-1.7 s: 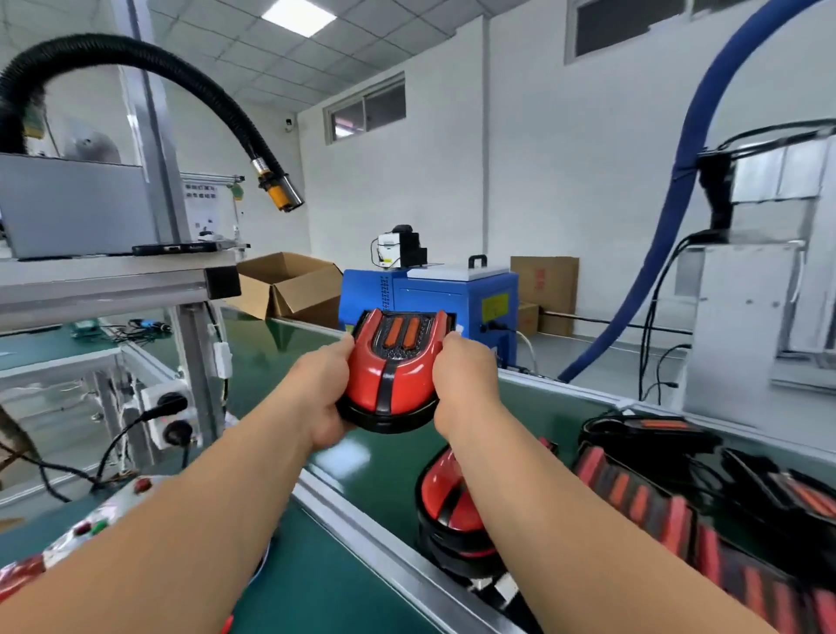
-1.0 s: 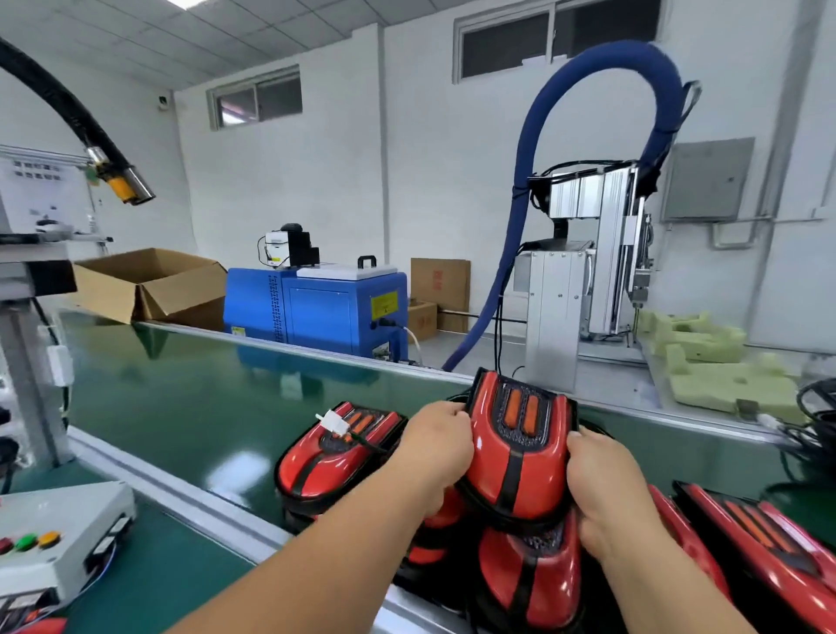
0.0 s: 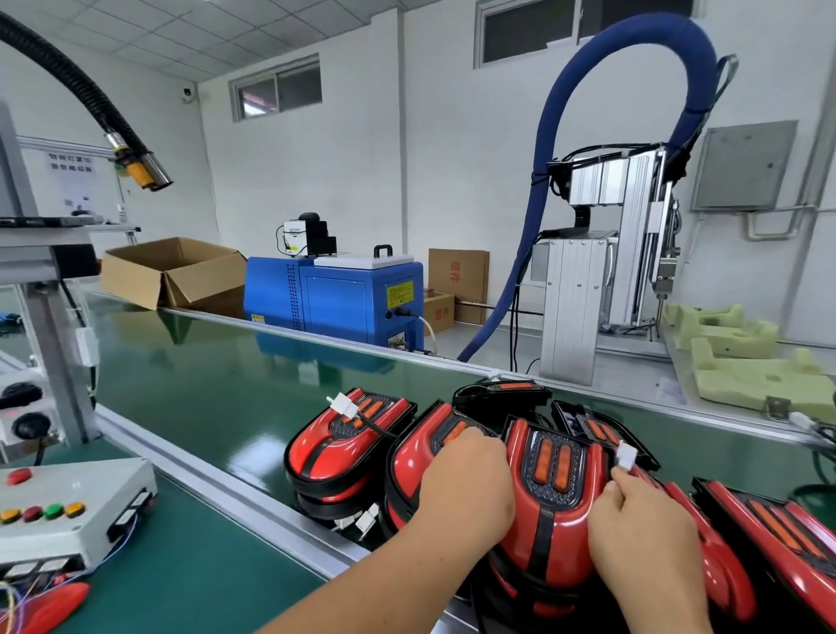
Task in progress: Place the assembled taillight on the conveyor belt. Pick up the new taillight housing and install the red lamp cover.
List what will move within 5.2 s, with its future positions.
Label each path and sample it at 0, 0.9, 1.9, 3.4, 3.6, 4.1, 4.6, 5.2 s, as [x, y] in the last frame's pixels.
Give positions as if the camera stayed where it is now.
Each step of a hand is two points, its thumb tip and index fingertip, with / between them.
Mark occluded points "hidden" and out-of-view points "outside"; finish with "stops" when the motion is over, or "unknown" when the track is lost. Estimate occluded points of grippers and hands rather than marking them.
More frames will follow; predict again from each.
assembled red and black taillight: [549, 503] [450, 445] hidden hidden hidden hidden hidden hidden
left hand: [487, 467]/[500, 456] [286, 403]/[306, 401] outside outside outside unknown
right hand: [616, 487]/[603, 486] [345, 380]/[339, 385] outside outside outside outside outside outside

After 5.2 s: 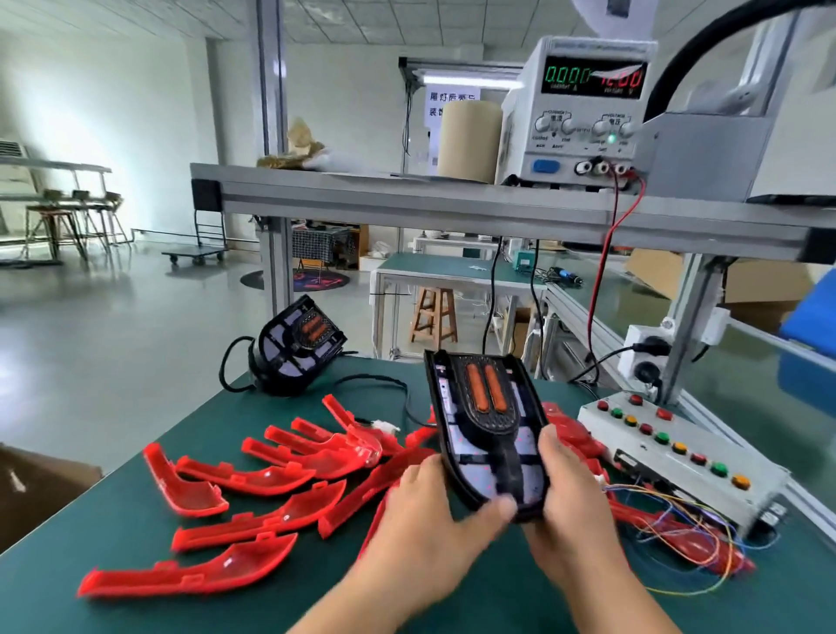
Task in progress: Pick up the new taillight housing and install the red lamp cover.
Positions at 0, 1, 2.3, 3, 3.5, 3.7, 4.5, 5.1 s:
black taillight housing with amber strips and cord: [487, 429] [491, 582] [471, 515] [471, 515] [482, 518] [483, 519] [462, 518] [476, 444]
curved red lamp cover: [375, 526] [375, 526] [522, 435] [482, 551] [479, 549] [480, 547] [461, 549] [482, 480]
left hand: [509, 497]/[467, 456] [391, 474]/[373, 400] [404, 435]/[409, 438] [455, 550]/[484, 526] [457, 555]/[476, 524] [457, 558]/[477, 530] [426, 508]/[412, 450] [443, 469]/[419, 405]
right hand: [542, 424]/[496, 416] [484, 503]/[518, 550] [601, 395]/[603, 417] [529, 456]/[546, 499] [509, 474]/[538, 517] [500, 498]/[540, 522] [494, 522]/[508, 528] [529, 452]/[512, 440]

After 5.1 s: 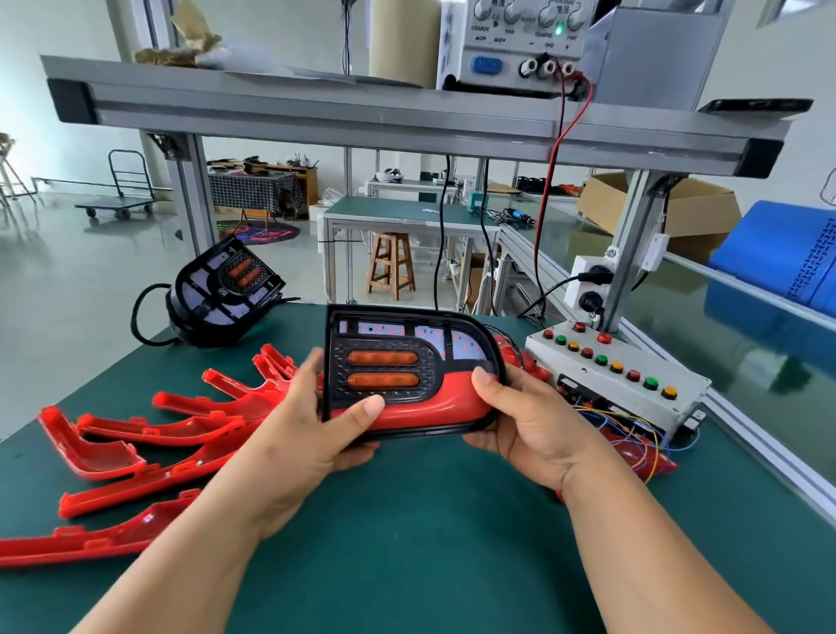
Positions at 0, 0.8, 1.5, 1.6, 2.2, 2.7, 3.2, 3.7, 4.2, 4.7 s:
black taillight housing with amber strips and cord: [409, 370] [424, 379] [423, 455] [417, 460] [412, 465] [417, 470] [417, 470] [413, 464] [409, 463] [412, 445]
curved red lamp cover: [421, 409] [433, 416] [436, 491] [429, 496] [424, 504] [424, 506] [424, 506] [420, 490] [416, 486] [421, 480]
curved red lamp cover: [216, 407] [216, 407] [179, 405] [186, 402] [289, 308] [456, 373] [421, 402] [422, 415] [418, 414] [420, 394]
left hand: [378, 401]/[354, 340] [384, 407]/[390, 378] [291, 405]/[281, 406] [288, 400]/[280, 413] [278, 271]/[310, 272] [481, 326]/[485, 302] [365, 395]/[386, 388] [378, 403]/[397, 391] [376, 404]/[395, 395] [381, 401]/[378, 383]
right hand: [470, 378]/[455, 368] [479, 387]/[464, 368] [475, 439]/[457, 437] [470, 453]/[464, 461] [462, 412]/[510, 452] [467, 376]/[459, 373] [477, 381]/[488, 413] [464, 414]/[489, 429] [461, 409]/[482, 445] [459, 402]/[454, 414]

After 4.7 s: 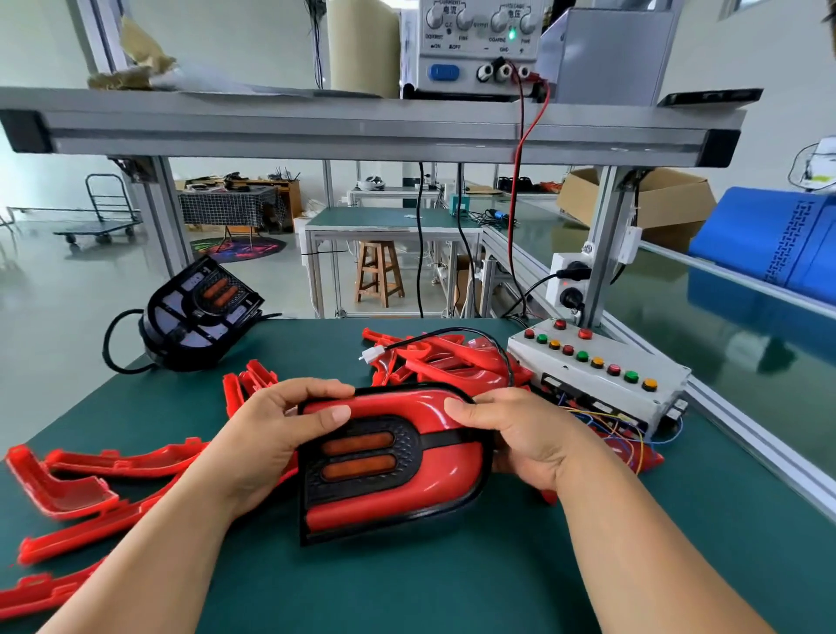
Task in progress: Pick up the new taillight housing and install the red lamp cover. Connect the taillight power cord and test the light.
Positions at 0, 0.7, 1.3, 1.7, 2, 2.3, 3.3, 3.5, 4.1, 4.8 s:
black taillight housing with amber strips and cord: [392, 459] [383, 440] [380, 439] [380, 434] [385, 436] [386, 434] [398, 480] stops
curved red lamp cover: [402, 494] [392, 478] [390, 477] [390, 473] [394, 474] [396, 471] [408, 517] stops
curved red lamp cover: [398, 405] [384, 391] [382, 391] [383, 386] [387, 391] [388, 389] [409, 433] stops
white test connector with coloured wires: hidden [525, 405] [525, 405] [525, 405] [525, 405] [525, 405] [523, 408] [522, 408] [510, 375] [502, 373]
left hand: [355, 416]/[354, 398] [328, 393]/[341, 375] [329, 392]/[343, 377] [331, 383]/[344, 376] [329, 378]/[356, 379] [324, 373]/[358, 380] [356, 350]/[363, 346] [366, 347]/[386, 346] [375, 348]/[374, 345] [380, 357]/[377, 350]
right hand: [437, 412]/[434, 423] [434, 395]/[421, 391] [434, 396]/[427, 386] [433, 389]/[427, 381] [436, 389]/[423, 393] [438, 389]/[426, 392] [529, 411]/[529, 410] [524, 410]/[540, 408] [516, 362]/[525, 384] [508, 369]/[515, 387]

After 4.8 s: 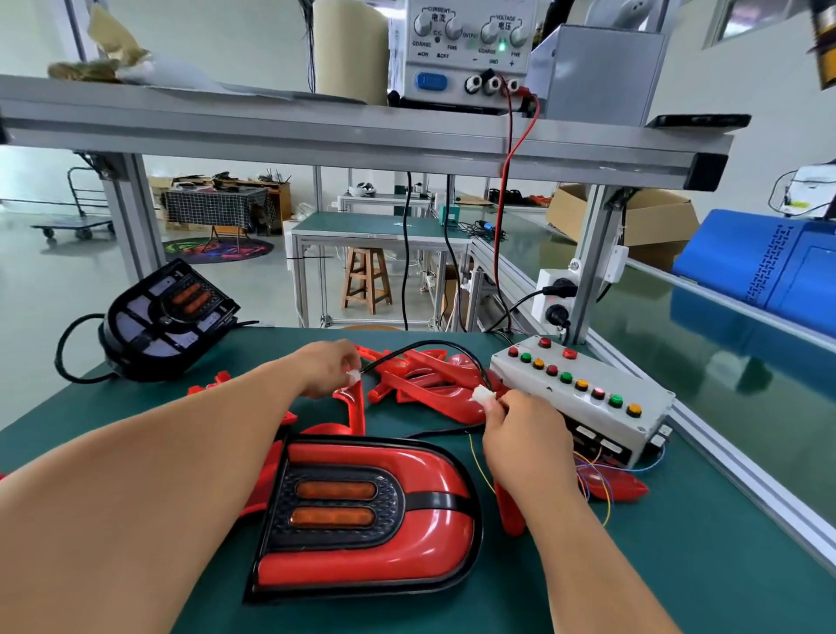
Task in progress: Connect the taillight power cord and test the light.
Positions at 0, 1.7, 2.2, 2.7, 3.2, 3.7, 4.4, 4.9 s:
white test connector with coloured wires: [483, 396] [444, 365] [433, 368] [409, 383] [404, 394] [314, 430] [332, 422] [331, 411]
left hand: [358, 372]/[355, 364] [178, 188]/[162, 168] [402, 381]/[410, 363] [394, 389]/[405, 364] [398, 396]/[406, 378] [291, 426]/[330, 403] [299, 427]/[321, 415] [303, 416]/[325, 408]
right hand: [490, 391]/[497, 409] [455, 372]/[457, 386] [446, 374]/[444, 378] [421, 385]/[426, 394] [427, 394]/[422, 407] [409, 413]/[393, 409] [442, 410]/[433, 417] [465, 370]/[496, 342]

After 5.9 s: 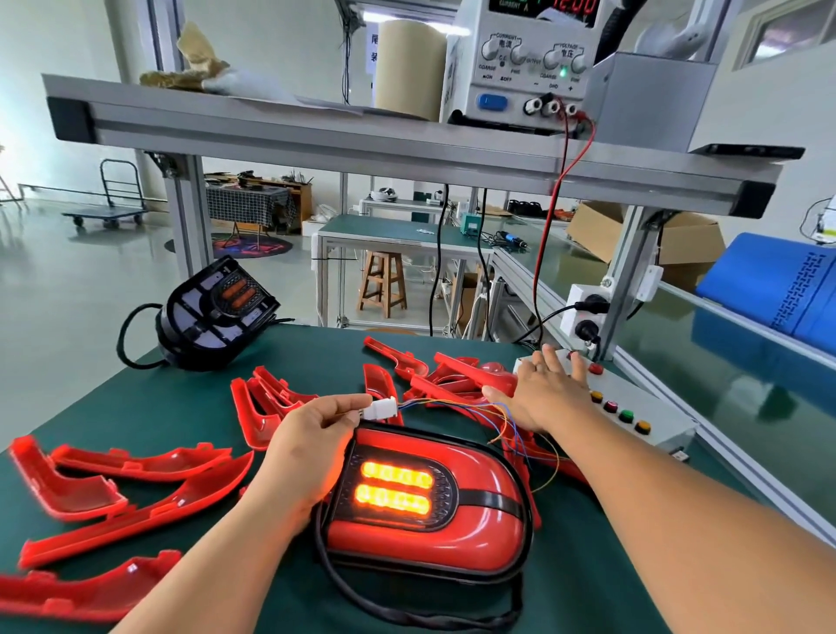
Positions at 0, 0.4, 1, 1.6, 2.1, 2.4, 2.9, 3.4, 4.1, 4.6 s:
right hand: [484, 385]/[525, 356] [485, 385]/[527, 358] [504, 391]/[544, 375] [502, 393]/[544, 377] [506, 393]/[545, 376] [524, 401]/[571, 384] [521, 413]/[563, 404] [522, 415]/[561, 403] [485, 372]/[521, 355] [476, 386]/[523, 359]

